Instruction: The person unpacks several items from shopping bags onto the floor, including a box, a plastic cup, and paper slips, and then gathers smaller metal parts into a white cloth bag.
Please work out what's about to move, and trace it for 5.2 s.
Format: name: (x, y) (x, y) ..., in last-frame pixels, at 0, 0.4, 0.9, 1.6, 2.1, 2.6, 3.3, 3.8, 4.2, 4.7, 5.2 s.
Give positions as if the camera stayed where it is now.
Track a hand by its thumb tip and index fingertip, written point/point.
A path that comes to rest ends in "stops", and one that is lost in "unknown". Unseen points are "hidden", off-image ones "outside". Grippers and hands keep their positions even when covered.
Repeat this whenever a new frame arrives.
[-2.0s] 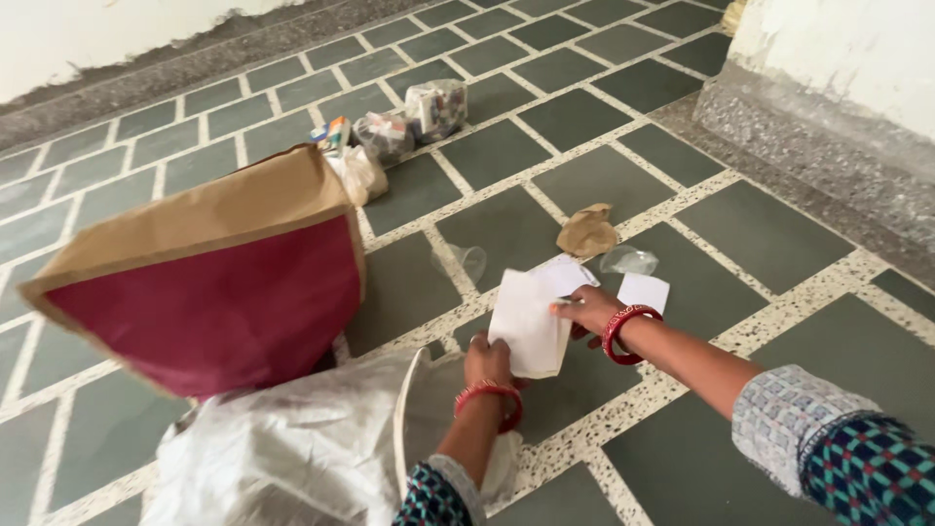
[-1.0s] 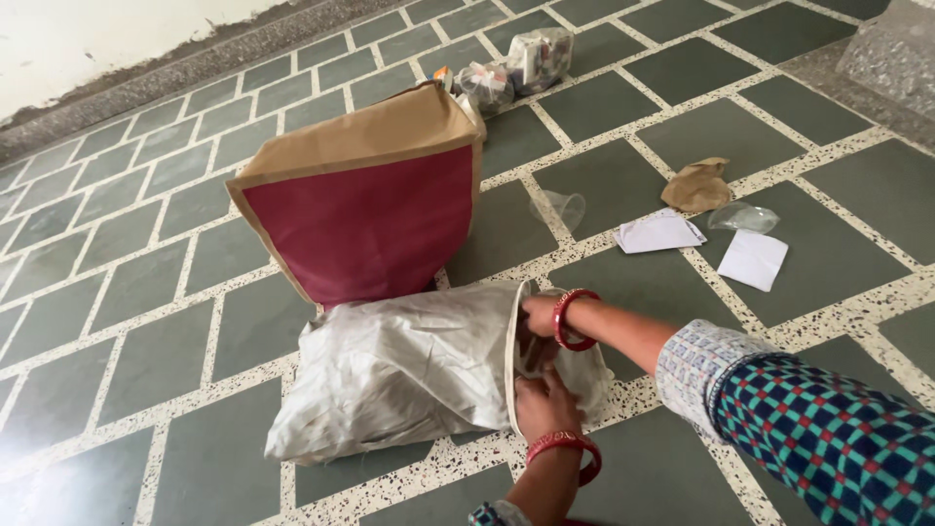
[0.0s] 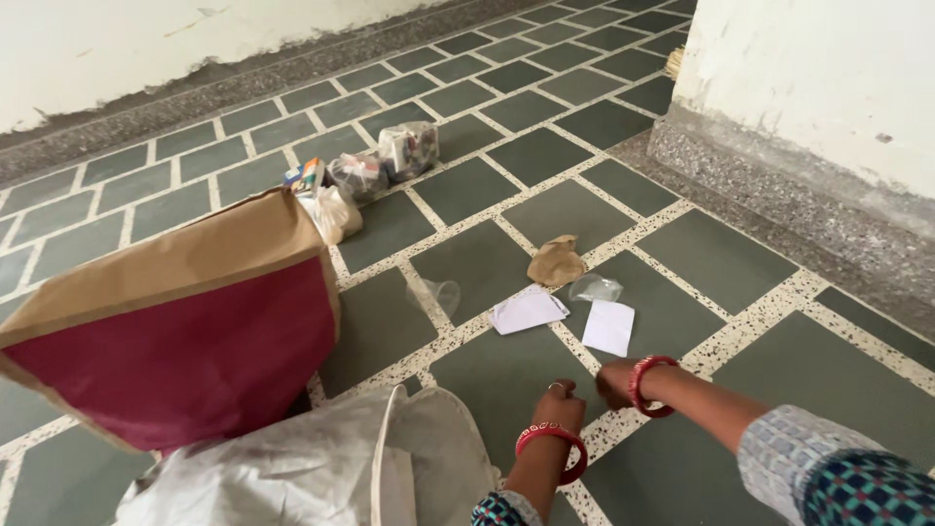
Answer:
white cloth bag: (314, 475) (314, 475) (314, 475) (314, 475) (308, 517) (310, 520) (311, 516) (313, 487) stops
small white paper slip: (608, 327) (612, 326) (593, 374) (547, 407) (482, 445) hidden hidden (419, 477) stops
folded bunch of white papers: (529, 310) (529, 310) (529, 310) (529, 310) (529, 310) (529, 310) (529, 310) (529, 310) (520, 317) (507, 343) (500, 376)
left hand: (577, 399)/(572, 382) (596, 367)/(581, 352) (585, 391)/(568, 383) (552, 402)/(530, 401) (435, 419)/(431, 405) (432, 426)/(425, 412) (470, 399)/(459, 403) (537, 385)/(522, 376) (536, 357)/(504, 357) (519, 371)/(502, 366) (508, 408)/(485, 394)
right hand: (613, 403)/(619, 398) (619, 381)/(609, 345) (609, 381)/(616, 360) (550, 394)/(539, 374) (472, 417)/(472, 407) (433, 424)/(418, 425) (470, 412)/(464, 416) (535, 395)/(527, 388) (542, 353)/(549, 318) (529, 368)/(536, 362) (517, 374)/(520, 340)

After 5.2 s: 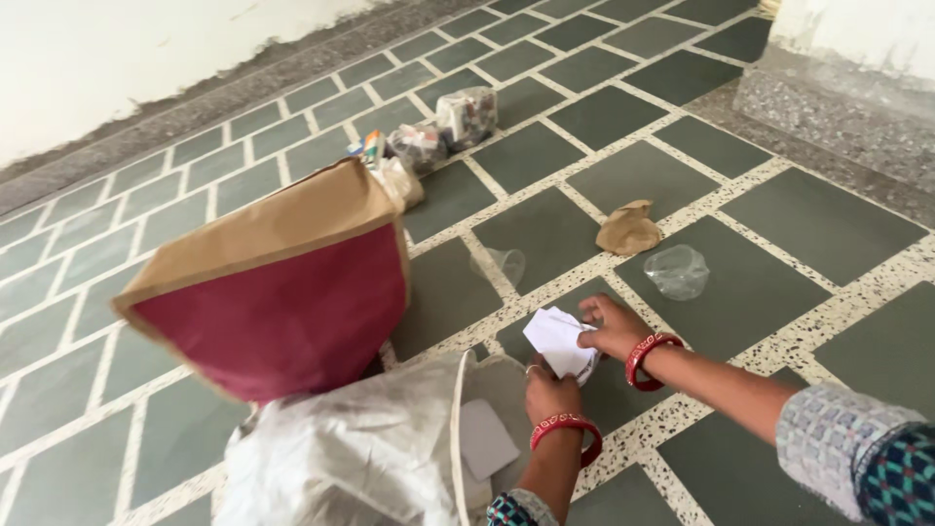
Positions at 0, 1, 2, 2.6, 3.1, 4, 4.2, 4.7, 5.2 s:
white cloth bag: (373, 450) (373, 450) (373, 450) (373, 450) (374, 456) (366, 440) (447, 388) stops
folded bunch of white papers: (561, 343) (492, 407) (480, 432) (480, 432) hidden hidden hidden hidden hidden
crumpled clear plastic cup: (676, 272) (676, 272) (655, 278) (583, 339) (512, 380) hidden hidden hidden hidden
crumpled brown paper: (628, 229) (628, 229) (628, 229) (628, 229) (628, 229) (628, 229) (628, 229) (628, 229) (603, 232)
left hand: (567, 376)/(543, 362) (513, 434)/(492, 424) (621, 353)/(602, 337) (580, 357)/(559, 343) (499, 380)/(479, 374) (486, 376)/(482, 360) (520, 354)/(515, 343) (625, 321)/(579, 291) (642, 314)/(591, 266)
right hand: (577, 343)/(581, 309) (501, 403)/(488, 403) (661, 317)/(667, 266) (595, 370)/(579, 326) (516, 404)/(511, 373) (487, 385)/(480, 391) (517, 363)/(510, 358) (628, 303)/(602, 268) (609, 265)/(606, 249)

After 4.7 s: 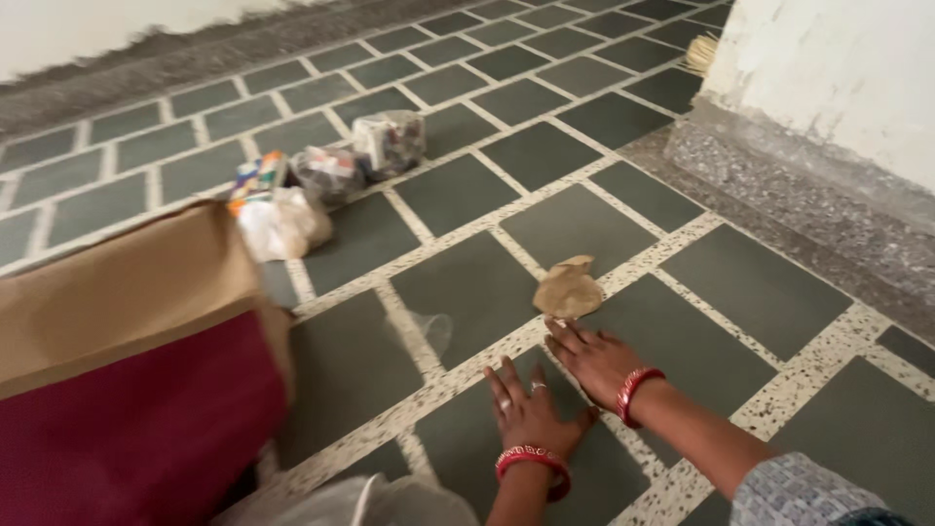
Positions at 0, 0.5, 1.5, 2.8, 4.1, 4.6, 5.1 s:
white cloth bag: (358, 507) (358, 507) (358, 507) outside outside outside (416, 493)
crumpled brown paper: (567, 289) (555, 288) (466, 482) hidden hidden hidden hidden
left hand: (592, 412)/(533, 370) (612, 406)/(547, 339) outside outside outside (497, 433)/(510, 423) (411, 349)/(415, 316)
right hand: (589, 380)/(558, 338) (565, 333)/(560, 312) (511, 520)/(492, 504) (411, 512)/(426, 515) (472, 467)/(479, 440) (530, 423)/(533, 408) (465, 346)/(496, 288)

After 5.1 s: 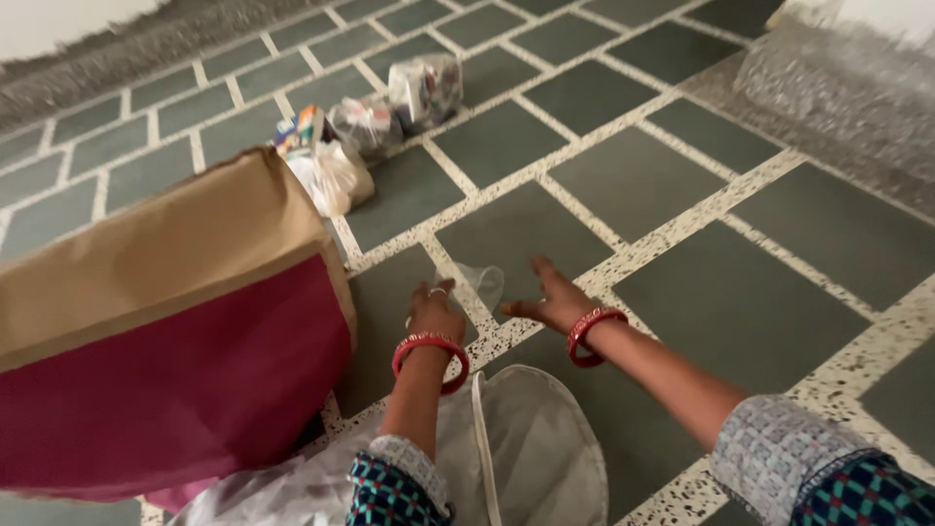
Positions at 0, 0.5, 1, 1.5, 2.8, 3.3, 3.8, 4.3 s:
white cloth bag: (438, 468) (438, 468) (438, 468) outside outside outside outside (322, 487)
clear plastic cup: (476, 283) (490, 288) (523, 300) (510, 437) hidden hidden hidden hidden
left hand: (448, 315)/(451, 282) (493, 334)/(480, 279) (561, 341)/(534, 295) (515, 476)/(505, 425) (414, 396)/(436, 375) (434, 396)/(425, 379) (417, 490)/(405, 427) outside
right hand: (503, 312)/(534, 253) (502, 292)/(521, 272) (557, 288)/(555, 293) (523, 478)/(519, 452) (479, 372)/(474, 367) (473, 454)/(471, 453) (525, 445)/(538, 412) (330, 145)/(388, 194)

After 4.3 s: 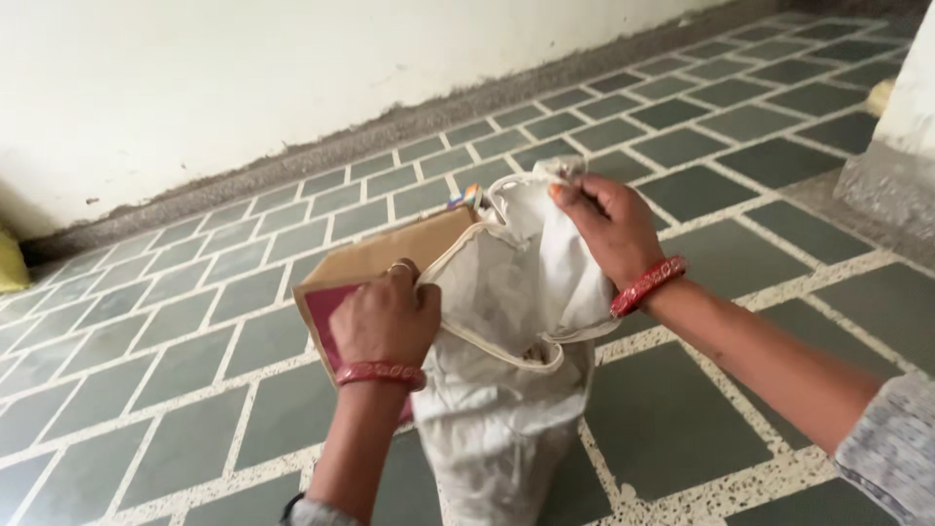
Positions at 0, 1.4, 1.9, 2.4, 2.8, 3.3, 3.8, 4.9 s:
white cloth bag: (508, 358) (599, 399) (572, 389) (583, 377) (590, 376) (575, 360) (555, 381) (553, 381)
left hand: (422, 284)/(412, 284) (542, 295)/(531, 253) (514, 272)/(493, 275) (526, 268)/(497, 282) (530, 254)/(496, 262) (507, 250)/(490, 252) (522, 247)/(499, 226) (503, 249)/(496, 248)
right hand: (557, 196)/(570, 219) (567, 253)/(546, 243) (511, 269)/(514, 236) (531, 239)/(536, 231) (538, 207)/(549, 207) (528, 214)/(540, 207) (519, 211)/(529, 216) (525, 223)/(522, 220)

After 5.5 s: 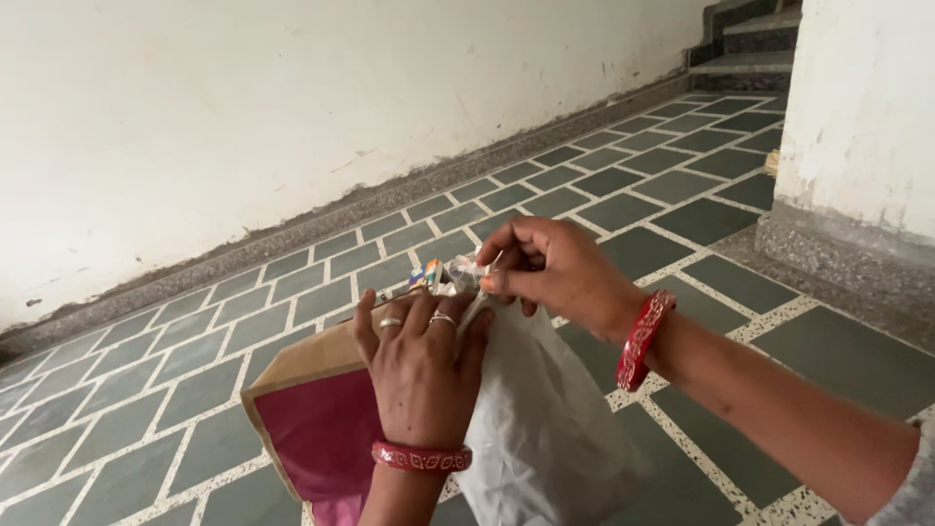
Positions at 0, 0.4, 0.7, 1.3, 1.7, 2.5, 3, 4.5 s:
white cloth bag: (544, 424) (532, 415) (551, 420) (540, 424) (579, 425) (524, 467) (582, 355) (608, 368)
left hand: (479, 316)/(467, 300) (449, 346)/(448, 330) (489, 322)/(476, 305) (474, 353)/(465, 351) (496, 329)/(483, 328) (479, 353)/(473, 343) (462, 363)/(447, 334) (631, 474)/(616, 433)
right hand: (490, 280)/(487, 267) (540, 252)/(543, 234) (497, 287)/(498, 271) (542, 273)/(550, 258) (499, 299)/(501, 275) (526, 380)/(505, 298) (601, 269)/(582, 250) (630, 404)/(614, 375)

